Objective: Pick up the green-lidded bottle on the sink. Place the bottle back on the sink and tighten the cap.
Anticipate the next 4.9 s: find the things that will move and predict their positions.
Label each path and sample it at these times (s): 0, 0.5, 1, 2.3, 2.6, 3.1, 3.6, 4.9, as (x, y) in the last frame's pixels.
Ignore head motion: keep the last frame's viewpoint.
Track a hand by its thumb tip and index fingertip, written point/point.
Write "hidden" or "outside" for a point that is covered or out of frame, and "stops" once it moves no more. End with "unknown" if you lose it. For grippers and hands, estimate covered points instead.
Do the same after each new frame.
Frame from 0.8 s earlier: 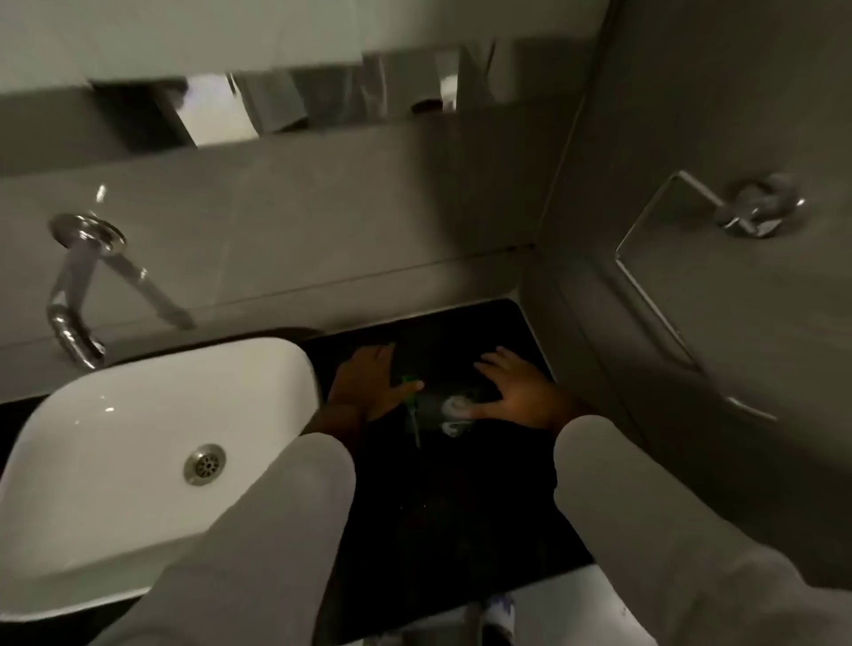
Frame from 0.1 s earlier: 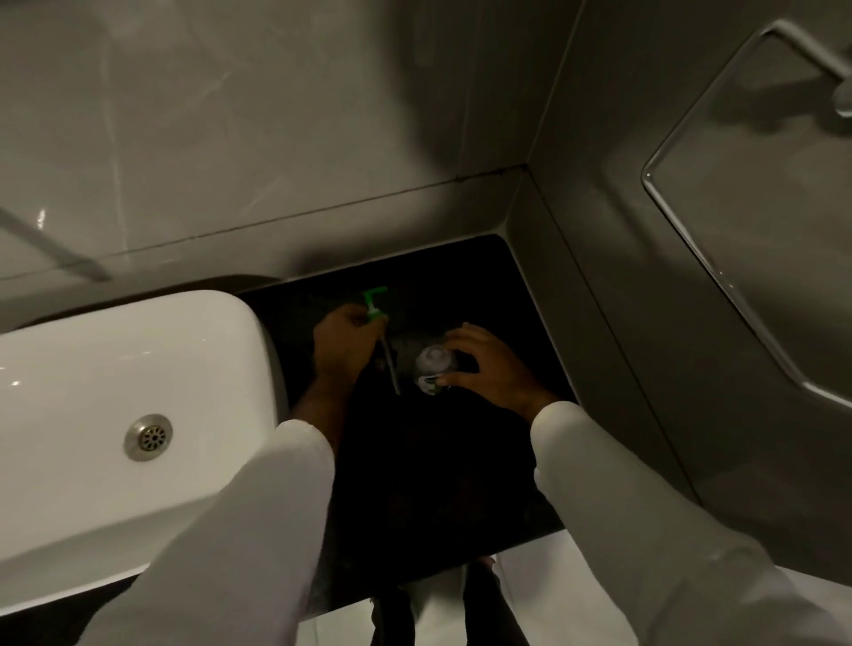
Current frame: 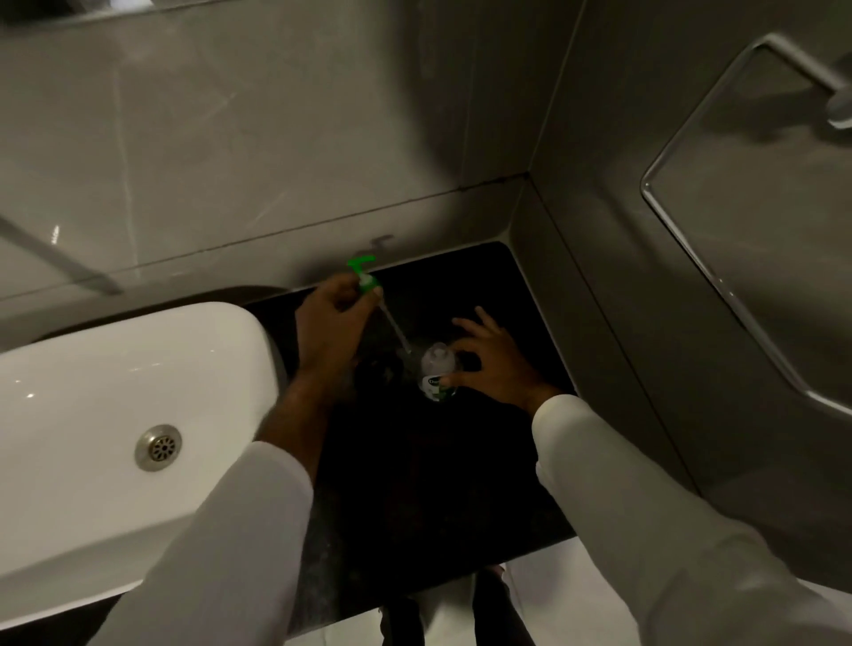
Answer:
green pump cap with tube: (369, 284) (408, 295) (433, 338) (430, 341) (430, 341) (426, 339) (429, 336) (431, 346)
left hand: (378, 293)/(366, 287) (415, 310)/(406, 290) (432, 353)/(428, 321) (440, 357)/(422, 331) (433, 358)/(428, 339) (437, 354)/(420, 325) (430, 354)/(423, 342) (435, 330)/(421, 332)

